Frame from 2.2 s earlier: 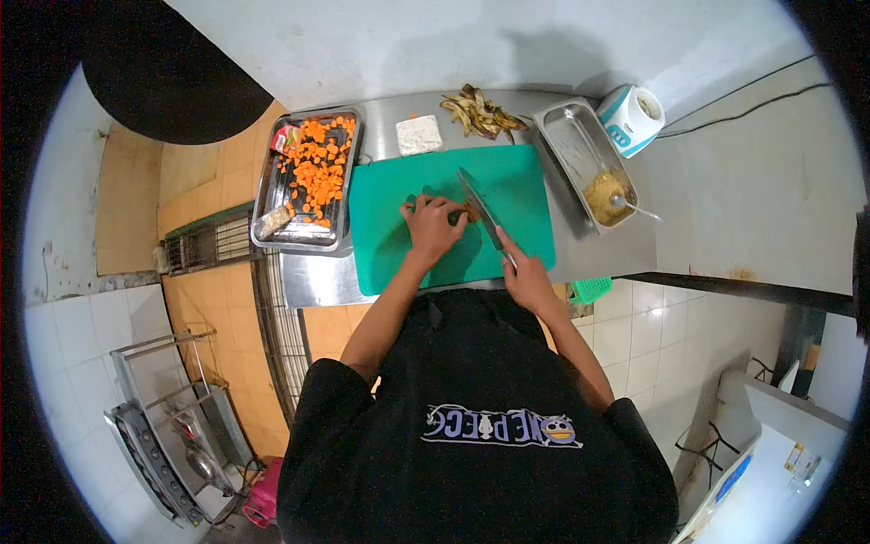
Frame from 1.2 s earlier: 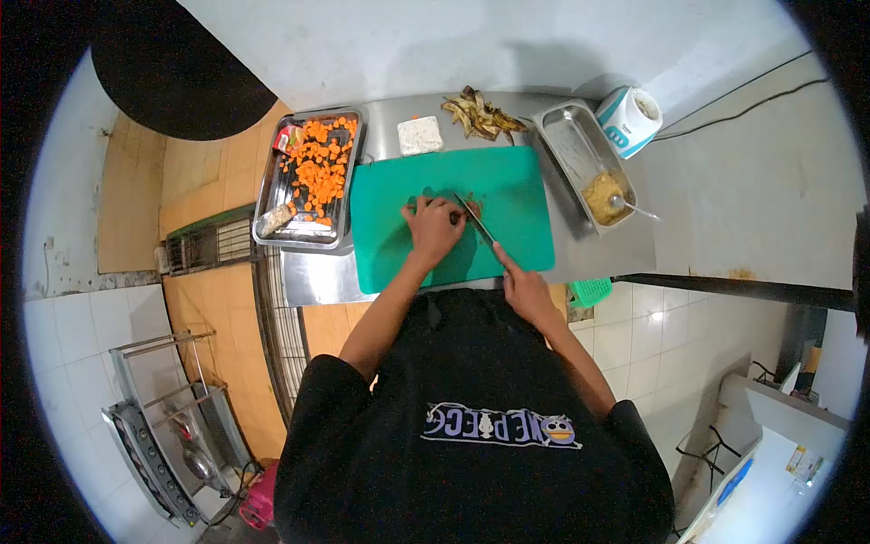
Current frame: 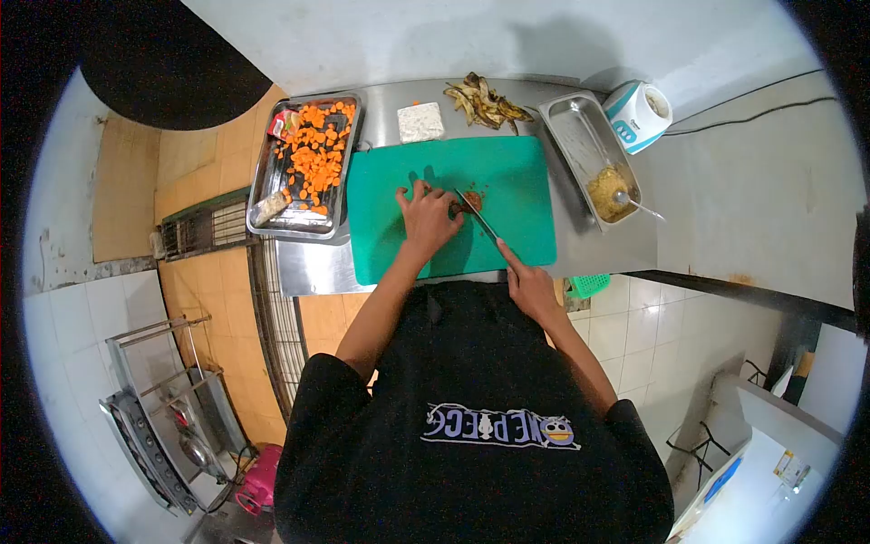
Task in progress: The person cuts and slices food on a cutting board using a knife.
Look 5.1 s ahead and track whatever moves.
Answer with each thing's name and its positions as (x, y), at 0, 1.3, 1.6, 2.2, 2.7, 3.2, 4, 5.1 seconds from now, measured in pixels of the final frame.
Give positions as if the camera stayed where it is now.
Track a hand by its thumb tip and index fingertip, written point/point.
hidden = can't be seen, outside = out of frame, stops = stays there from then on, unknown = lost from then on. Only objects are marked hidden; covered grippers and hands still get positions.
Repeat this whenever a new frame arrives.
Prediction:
kitchen knife: (489, 230) (509, 218) (506, 216) (502, 215) (481, 218) (477, 224) (477, 221) (476, 216)
right hand: (509, 271)/(502, 238) (532, 256)/(517, 223) (534, 256)/(515, 221) (523, 255)/(511, 221) (499, 256)/(490, 222) (493, 263)/(487, 227) (495, 257)/(485, 226) (493, 254)/(485, 220)

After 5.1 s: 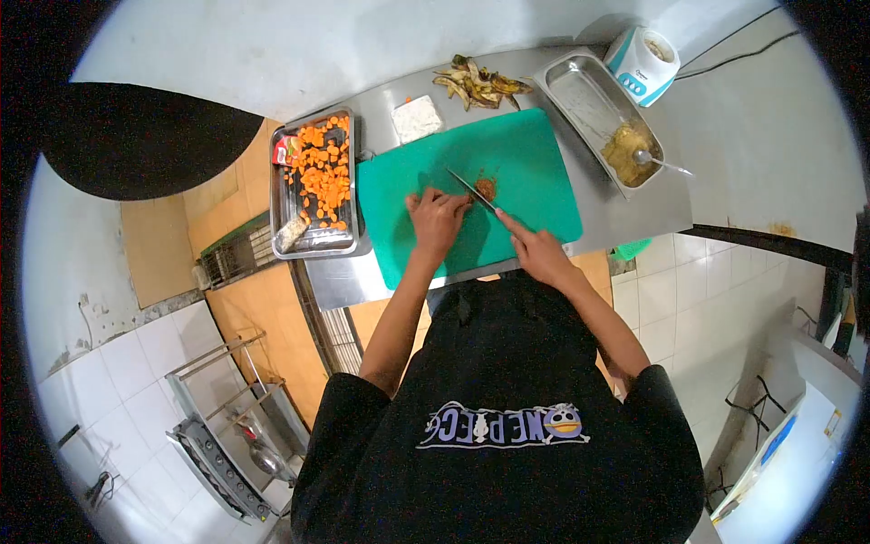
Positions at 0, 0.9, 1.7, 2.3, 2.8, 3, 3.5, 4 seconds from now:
kitchen knife: (489, 205) (490, 195) (478, 192) (469, 190) (468, 188) (467, 189) (474, 180) (465, 187)
right hand: (514, 240)/(499, 207) (508, 231)/(498, 199) (496, 226)/(483, 194) (489, 224)/(474, 192) (490, 221)/(474, 188) (488, 222)/(473, 189) (489, 211)/(477, 179) (485, 220)/(470, 188)

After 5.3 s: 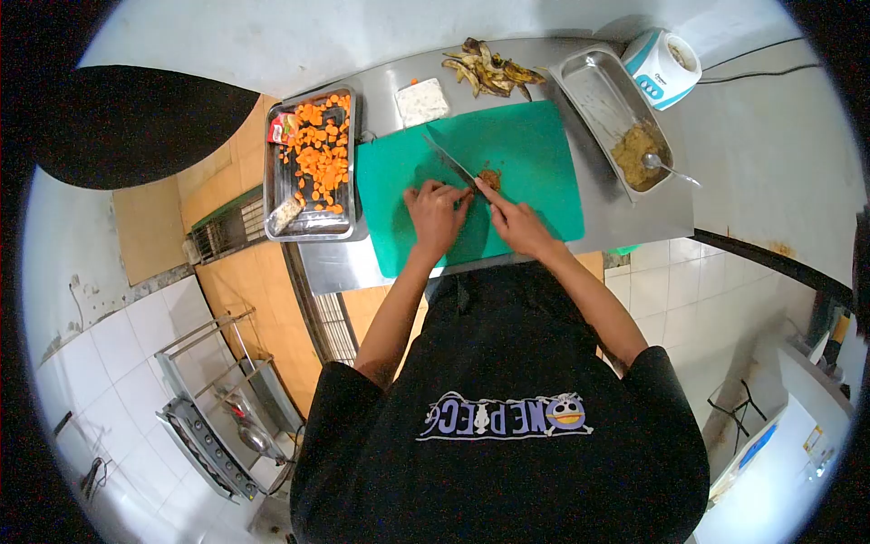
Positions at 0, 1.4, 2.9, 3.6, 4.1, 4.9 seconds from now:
kitchen knife: (472, 178) (476, 181) (476, 187) (511, 165) (500, 177) (495, 177)
brown piece of food: (466, 196) (466, 196) (465, 195) (471, 191) (470, 190) (479, 181)
right hand: (490, 211)/(478, 177) (494, 215)/(482, 180) (497, 217)/(485, 184) (528, 203)/(526, 169) (517, 213)/(510, 177) (515, 213)/(505, 178)

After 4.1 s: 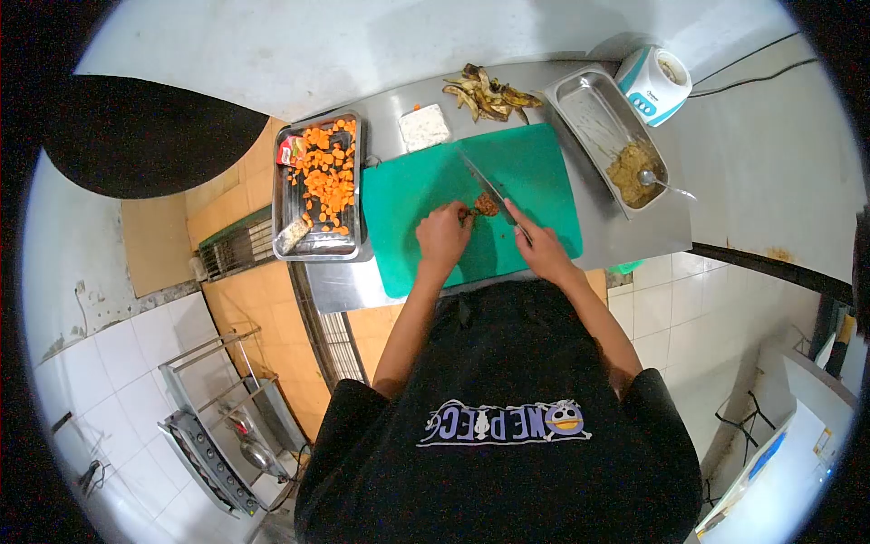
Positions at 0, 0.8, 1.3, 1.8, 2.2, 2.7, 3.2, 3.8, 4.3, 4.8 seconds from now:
kitchen knife: (499, 199) (494, 199) (491, 203) (512, 195) (514, 197) (506, 208) (503, 211) (510, 202) (512, 207) (508, 215)
left hand: (468, 219)/(463, 212) (471, 209)/(471, 201) (471, 213)/(468, 207) (473, 212)/(472, 205) (472, 212)/(470, 203) (471, 212)/(469, 201) (479, 208)/(474, 199) (478, 207)/(473, 201) (482, 202)/(476, 200) (471, 207)/(469, 204)
right hand: (516, 233)/(509, 199) (514, 234)/(503, 199) (514, 239)/(501, 205) (528, 228)/(522, 194) (532, 233)/(524, 198) (529, 243)/(516, 210) (527, 247)/(512, 216) (532, 241)/(519, 207) (535, 242)/(521, 210) (533, 250)/(518, 217)

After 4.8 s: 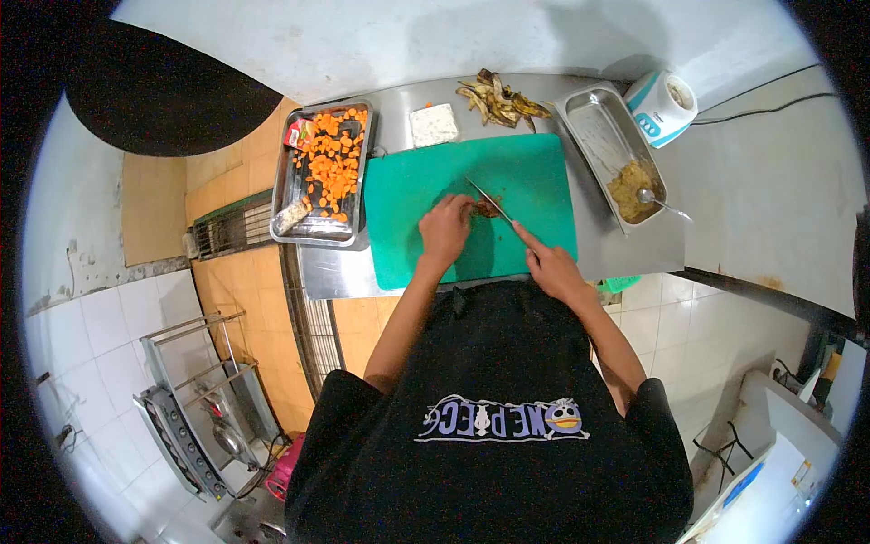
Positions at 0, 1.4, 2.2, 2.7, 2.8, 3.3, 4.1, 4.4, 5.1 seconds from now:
kitchen knife: (507, 218) (490, 214) (491, 216) (493, 217) (493, 217) (494, 211) (487, 215) stops
right hand: (528, 255)/(517, 221) (508, 250)/(498, 219) (508, 251)/(497, 220) (509, 251)/(502, 219) (509, 251)/(502, 220) (510, 250)/(503, 218) (506, 255)/(495, 220) stops

